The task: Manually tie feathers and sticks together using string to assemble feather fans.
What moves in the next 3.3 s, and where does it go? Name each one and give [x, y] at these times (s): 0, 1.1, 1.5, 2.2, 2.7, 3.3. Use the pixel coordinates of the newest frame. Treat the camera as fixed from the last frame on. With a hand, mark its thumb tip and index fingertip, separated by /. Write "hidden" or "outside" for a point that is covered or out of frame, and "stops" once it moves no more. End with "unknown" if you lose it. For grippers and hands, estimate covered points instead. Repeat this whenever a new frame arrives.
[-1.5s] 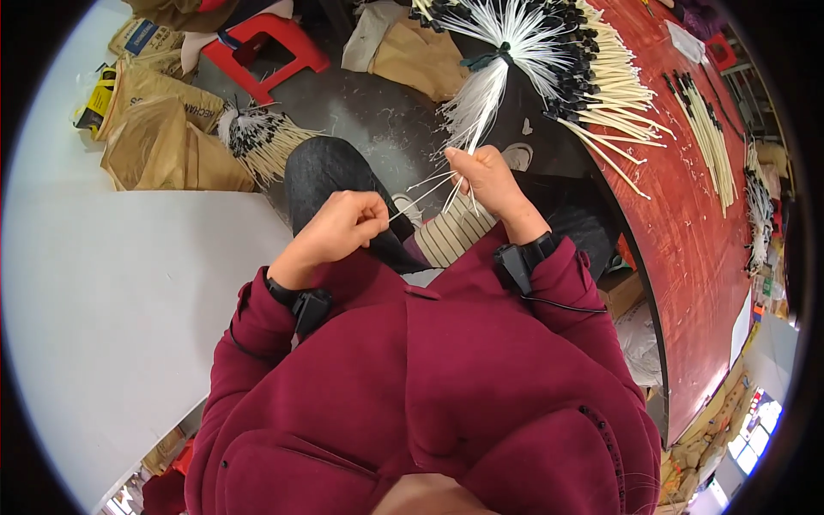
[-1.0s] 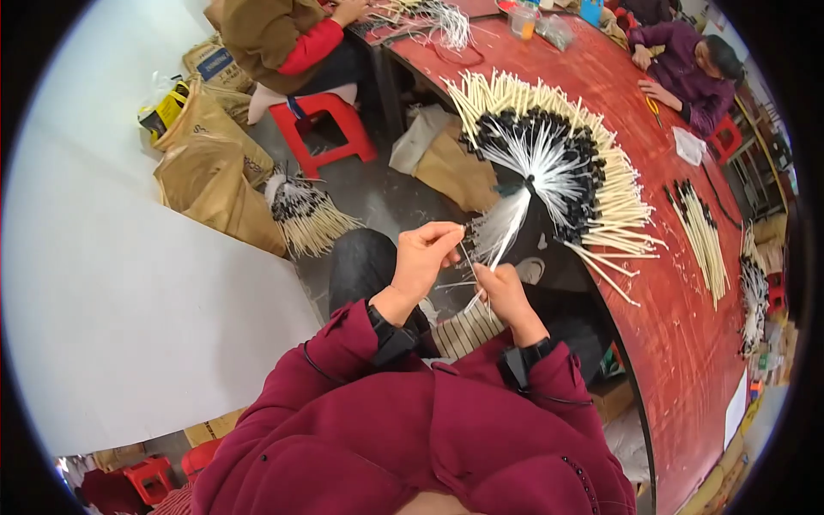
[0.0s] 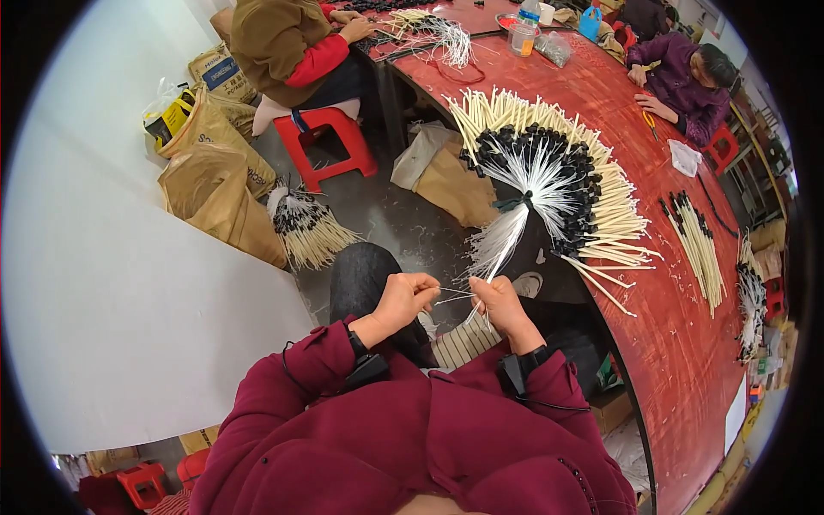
left hand: [437, 290]/[432, 292] [424, 284]/[421, 285] [417, 279]/[416, 282] [407, 272]/[414, 284] [412, 281]/[415, 286] [455, 296]/[459, 288]
right hand: [472, 279]/[478, 308] [474, 278]/[483, 303] [475, 282]/[486, 305] [477, 283]/[489, 307] [480, 279]/[490, 305] [467, 292]/[457, 289]

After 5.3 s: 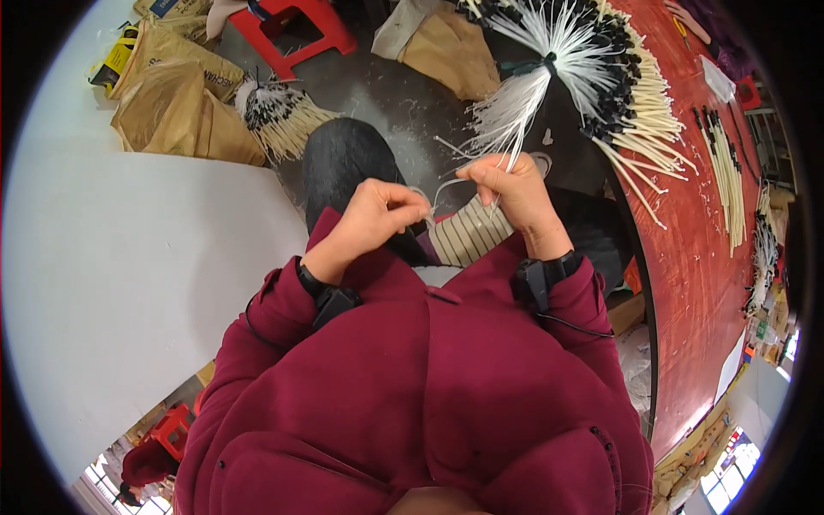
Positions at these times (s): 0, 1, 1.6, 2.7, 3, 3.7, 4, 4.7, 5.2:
bunch of white strings: [506, 171] [495, 173] [501, 168] [504, 169] [496, 175] [498, 174] [502, 164] [504, 162] [501, 154]
left hand: [423, 209]/[426, 209] [392, 175]/[395, 185] [394, 164]/[405, 171] [467, 157]/[465, 163] [456, 146]/[448, 151] [446, 146]/[450, 152] [431, 136]/[434, 140] [435, 146]/[447, 142] [410, 124]/[442, 132]
right hand: [475, 165]/[463, 170] [468, 171]/[479, 187] [476, 164]/[483, 185] [467, 175]/[459, 175] [462, 181]/[462, 192] [463, 182]/[457, 188] [476, 159]/[459, 165] [472, 164]/[459, 173] [488, 143]/[459, 144]

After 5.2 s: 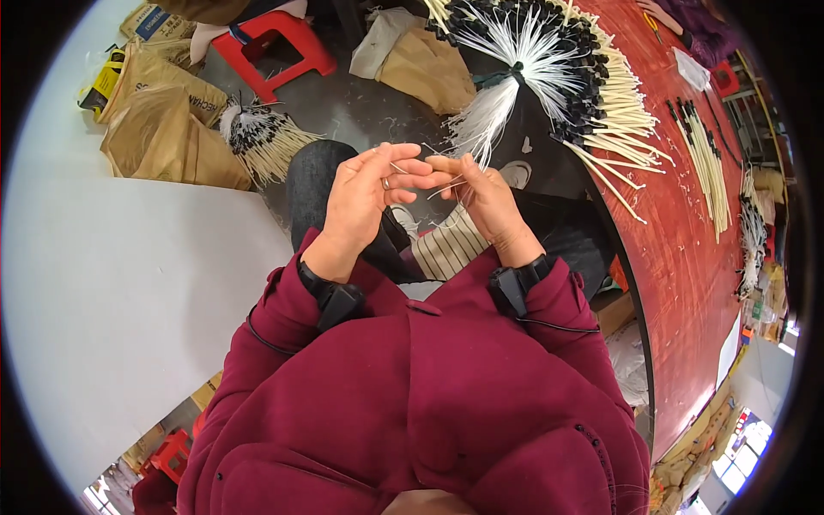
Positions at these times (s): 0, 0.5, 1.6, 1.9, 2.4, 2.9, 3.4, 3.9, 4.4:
bunch of white strings: [474, 167] [483, 167] [478, 173] [478, 177] [479, 179] [477, 181] [451, 175] [448, 173] [466, 198]
left hand: [384, 146]/[415, 150] [377, 128]/[410, 138] [376, 132]/[413, 146] [391, 157]/[402, 161] [382, 165]/[376, 167] [466, 203]/[465, 196] [448, 185]/[456, 206] [444, 181]/[454, 204] [466, 208]/[477, 227]
right hand: [461, 158]/[433, 161] [467, 156]/[443, 148] [457, 159]/[429, 169] [464, 156]/[430, 166] [471, 153]/[432, 161] [467, 159]/[434, 154] [486, 165]/[463, 149] [517, 177]/[501, 157] [485, 179]/[463, 189]

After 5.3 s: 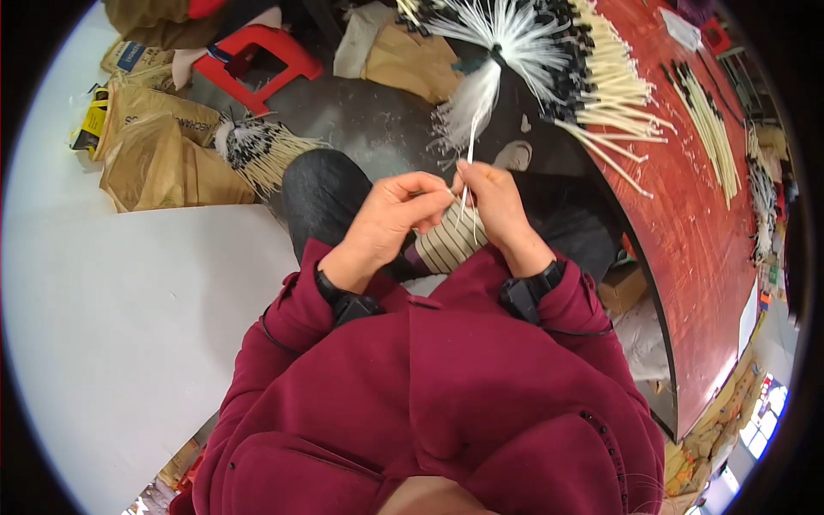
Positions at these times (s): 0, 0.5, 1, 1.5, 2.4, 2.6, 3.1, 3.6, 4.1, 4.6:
left hand: [444, 192]/[448, 200] [445, 185]/[445, 182] [445, 187]/[444, 185] [446, 186]/[444, 190] [418, 181]/[426, 197] [413, 178]/[425, 191] [413, 184]/[416, 196] [409, 188]/[414, 199] [413, 198]/[415, 201] [439, 210]/[439, 217]
right hand: [464, 162]/[455, 187] [461, 170]/[461, 196] [459, 172]/[459, 197] [458, 169]/[460, 198] [456, 174]/[464, 204] [459, 173]/[466, 202] [459, 173]/[469, 203] [457, 171]/[465, 201] [452, 169]/[441, 191] [459, 163]/[446, 187]

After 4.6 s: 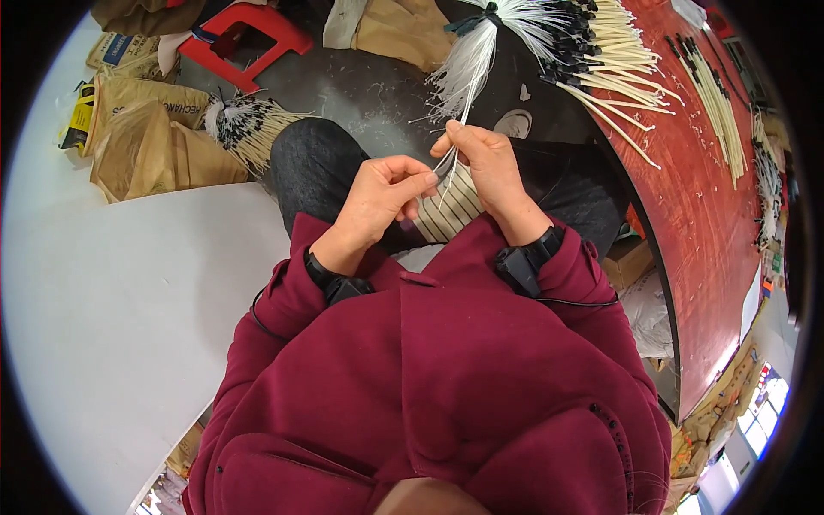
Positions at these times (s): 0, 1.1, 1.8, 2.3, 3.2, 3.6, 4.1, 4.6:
left hand: [433, 173]/[433, 182] [435, 151]/[433, 150] [432, 151]/[428, 156] [427, 149]/[427, 161] [417, 162]/[426, 173] [417, 170]/[424, 180] [373, 144]/[378, 145] [427, 173]/[430, 178]
right hand: [453, 124]/[439, 149] [446, 133]/[449, 165] [449, 133]/[454, 166] [449, 133]/[456, 166] [452, 133]/[463, 166] [452, 134]/[466, 166] [445, 132]/[432, 152] [452, 128]/[436, 144]

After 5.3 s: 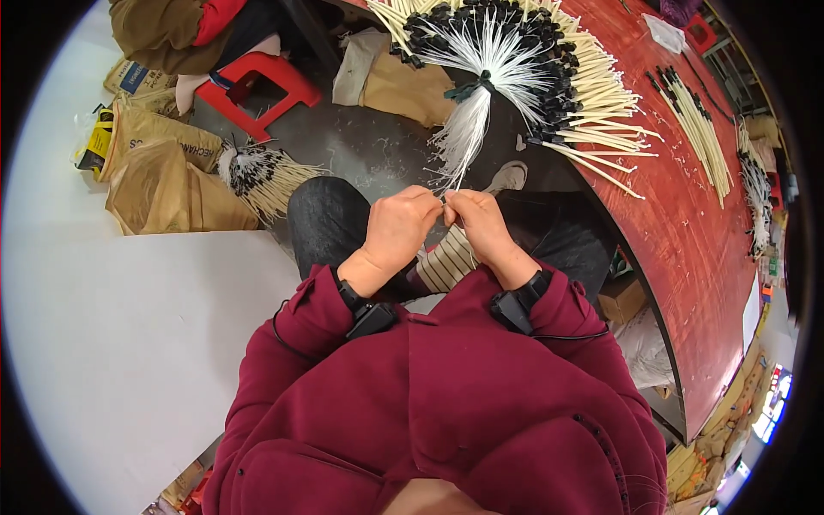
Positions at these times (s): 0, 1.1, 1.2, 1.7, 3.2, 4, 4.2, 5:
left hand: [436, 208]/[436, 204] [432, 206]/[430, 211] [424, 206]/[424, 212] [431, 208]/[433, 221] [423, 221]/[428, 231] [425, 238]/[427, 242] [420, 227]/[424, 232] [427, 215]/[425, 211]
right hand: [451, 192]/[450, 218] [451, 193]/[455, 220] [452, 192]/[455, 221] [452, 192]/[458, 219] [451, 195]/[457, 222] [460, 183]/[443, 202] [458, 183]/[445, 207] [447, 197]/[446, 224]

